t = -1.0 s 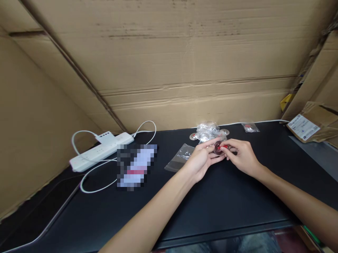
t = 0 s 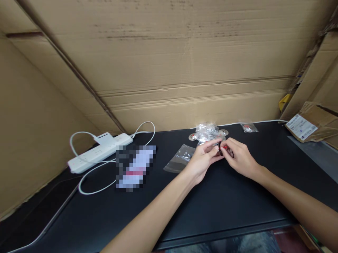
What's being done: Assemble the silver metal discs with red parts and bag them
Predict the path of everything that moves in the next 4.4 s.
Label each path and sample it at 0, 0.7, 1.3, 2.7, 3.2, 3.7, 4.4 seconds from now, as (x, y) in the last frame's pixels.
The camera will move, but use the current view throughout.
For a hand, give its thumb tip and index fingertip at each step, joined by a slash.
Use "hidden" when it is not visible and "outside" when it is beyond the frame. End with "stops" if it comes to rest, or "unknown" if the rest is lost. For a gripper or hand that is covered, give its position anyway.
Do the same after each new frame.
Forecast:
silver metal disc: (221, 148) (221, 145) (218, 145) (212, 141) (211, 147) (211, 156) (212, 160)
silver metal disc: (222, 153) (222, 153) (222, 153) (222, 153) (222, 153) (222, 153) (223, 146)
small red plastic part: (226, 148) (223, 146) (220, 147) (212, 142) (211, 149) (209, 155) (211, 160)
small red plastic part: hidden hidden hidden (232, 142) (231, 143) (220, 153) (223, 146)
left hand: (221, 146)/(224, 138) (225, 148)/(225, 140) (217, 142)/(219, 136) (210, 139)/(214, 134) (213, 142)/(214, 144) (216, 156)/(217, 159) (213, 148)/(211, 152)
right hand: (223, 148)/(221, 151) (220, 149)/(221, 152) (223, 146)/(218, 143) (232, 136)/(231, 137) (233, 143)/(233, 145) (224, 153)/(223, 157) (224, 145)/(225, 146)

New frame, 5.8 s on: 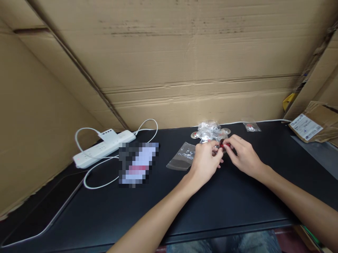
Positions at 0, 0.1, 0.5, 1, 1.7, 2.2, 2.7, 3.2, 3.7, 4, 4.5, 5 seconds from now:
silver metal disc: (214, 159) (214, 159) (214, 159) (214, 159) (214, 159) (214, 159) (214, 159) (214, 159) (214, 159) (214, 159) (213, 159) (217, 148)
silver metal disc: (221, 145) (221, 145) (219, 145) (220, 146) (219, 143) (220, 145) (222, 142) (223, 142) (223, 143) (229, 141) (225, 152) (225, 148)
small red plastic part: (213, 158) (213, 158) (213, 158) (213, 158) (213, 158) (213, 158) (213, 158) (213, 158) (213, 158) (213, 158) (213, 159) (218, 148)
small red plastic part: (223, 145) (223, 147) (224, 146) (227, 148) (220, 146) (220, 146) (222, 142) (223, 143) (225, 143) (230, 140) (224, 152) (224, 148)
left hand: (223, 150)/(226, 148) (223, 150)/(227, 149) (222, 148)/(223, 147) (223, 151)/(226, 150) (220, 148)/(222, 145) (222, 149)/(225, 148) (220, 142)/(221, 143) (222, 143)/(222, 139) (223, 144)/(219, 139) (218, 141)/(218, 140) (210, 156)/(211, 156) (215, 148)/(219, 147)
right hand: (227, 145)/(223, 147) (227, 146)/(223, 148) (225, 147)/(221, 148) (225, 148)/(222, 149) (224, 148)/(217, 146) (224, 146)/(221, 146) (229, 139)/(226, 134) (227, 142)/(224, 145) (227, 142)/(221, 149) (232, 137)/(224, 140) (219, 160)/(217, 149) (219, 156)/(217, 144)

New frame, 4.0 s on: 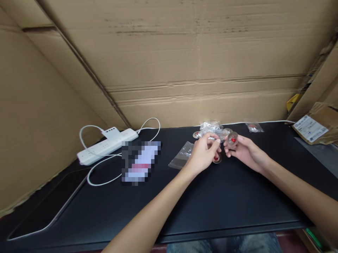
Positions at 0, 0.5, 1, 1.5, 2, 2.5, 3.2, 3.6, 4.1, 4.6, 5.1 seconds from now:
silver metal disc: (217, 158) (216, 159) (220, 147) (222, 145) (225, 145) (225, 145) (226, 145) (226, 145) (227, 144) (228, 143) (222, 150)
silver metal disc: (232, 141) (228, 152) (228, 148) (228, 146) (227, 146) (226, 146) (227, 146) (227, 145) (227, 145) (228, 143) (223, 150)
small red plastic part: (217, 158) (216, 158) (221, 148) (224, 146) (229, 145) (230, 147) (228, 145) (228, 145) (228, 144) (231, 143) (225, 150)
small red plastic part: (233, 140) (226, 152) (227, 148) (228, 147) hidden hidden hidden hidden hidden hidden hidden
clear plastic bag: (182, 156) (182, 156) (182, 156) (182, 156) (182, 156) (182, 156) (199, 149) (193, 179) (207, 183) (207, 159) (210, 159)
left hand: (221, 140)/(221, 140) (212, 156)/(213, 156) (218, 148)/(222, 147) (227, 147)/(224, 144) (227, 146)/(226, 141) (219, 140)/(219, 135) (208, 158)/(198, 150) (201, 143)/(197, 144) (208, 165)/(208, 163) (203, 150)/(190, 143) (215, 173)/(212, 149)
right hand: (235, 137)/(227, 140) (221, 160)/(220, 149) (222, 156)/(220, 144) (223, 154)/(220, 140) (228, 142)/(224, 142) (230, 142)/(227, 142) (230, 141)/(228, 142) (231, 141)/(228, 142) (230, 140)/(228, 141) (232, 138)/(229, 140) (227, 146)/(225, 147)

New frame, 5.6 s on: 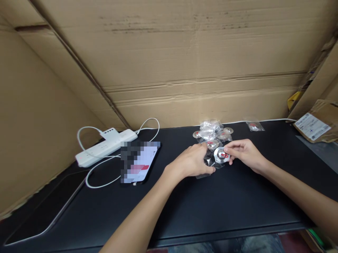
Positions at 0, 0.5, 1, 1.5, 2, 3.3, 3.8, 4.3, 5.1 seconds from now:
clear plastic bag: (210, 163) (211, 167) (214, 158) (218, 157) (217, 163) (224, 149) (223, 147) (223, 152) (224, 153)
left hand: (215, 170)/(209, 155) (214, 178)/(207, 157) (215, 164)/(218, 152) (223, 158)/(228, 137) (226, 159)/(228, 155) (228, 147)/(224, 142) (223, 141)/(220, 141) (222, 142)/(221, 144) (222, 143)/(223, 143)
right hand: (222, 150)/(223, 152) (220, 152)/(220, 156) (222, 150)/(223, 153) (224, 148)/(222, 148) (223, 151)/(219, 150) (229, 145)/(229, 144) (229, 140)/(230, 143) (229, 145)/(229, 143) (230, 141)/(230, 141)

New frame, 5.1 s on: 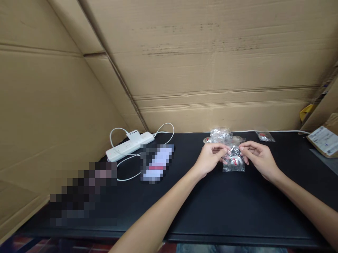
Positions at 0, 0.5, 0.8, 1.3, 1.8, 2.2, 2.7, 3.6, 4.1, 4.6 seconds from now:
silver metal disc: (234, 162) (232, 167) (232, 167) (231, 170) (233, 169) (235, 171) (231, 171) (234, 151) (278, 131) (273, 136)
silver metal disc: (234, 163) (231, 169) (231, 169) (231, 172) (231, 171) (233, 173) (229, 174) (232, 153) (278, 131) (273, 136)
small red plastic part: (234, 162) (231, 166) (231, 166) (231, 168) (233, 168) (235, 170) (230, 170) (234, 151) (280, 129) (273, 135)
clear plastic bag: (233, 159) (231, 164) (230, 164) (231, 167) (232, 167) (234, 169) (230, 170) (232, 150) (278, 128) (272, 134)
left hand: (231, 150)/(233, 150) (224, 153)/(224, 149) (223, 154)/(224, 160) (226, 156)/(226, 154) (230, 158)/(228, 165) (230, 159)/(229, 166) (227, 160)/(223, 168) (221, 146)/(221, 145) (223, 152)/(222, 156) (223, 153)/(222, 157)
right hand: (240, 148)/(239, 148) (236, 151)/(233, 152) (236, 153)/(233, 154) (231, 156)/(232, 151) (231, 158)/(232, 159) (230, 161)/(231, 162) (234, 160)/(230, 160) (239, 152)/(238, 151) (282, 131)/(286, 132) (280, 135)/(280, 136)

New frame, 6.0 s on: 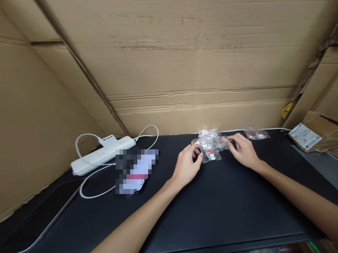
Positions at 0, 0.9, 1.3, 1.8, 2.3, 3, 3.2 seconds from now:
clear packet of silver discs with red center: (211, 155) (213, 156) (214, 163) (210, 162) (209, 152) (210, 150) (211, 148)
left hand: (202, 154)/(203, 149) (214, 157)/(214, 152) (215, 158)/(214, 157) (214, 157)/(214, 151) (210, 153)/(208, 148) (206, 150)/(204, 149) (206, 149)/(203, 148)
right hand: (231, 142)/(227, 139) (219, 145)/(219, 146) (221, 145)/(224, 140) (217, 152)/(217, 153) (217, 147)/(218, 148) (220, 150)/(214, 147) (222, 146)/(219, 143)

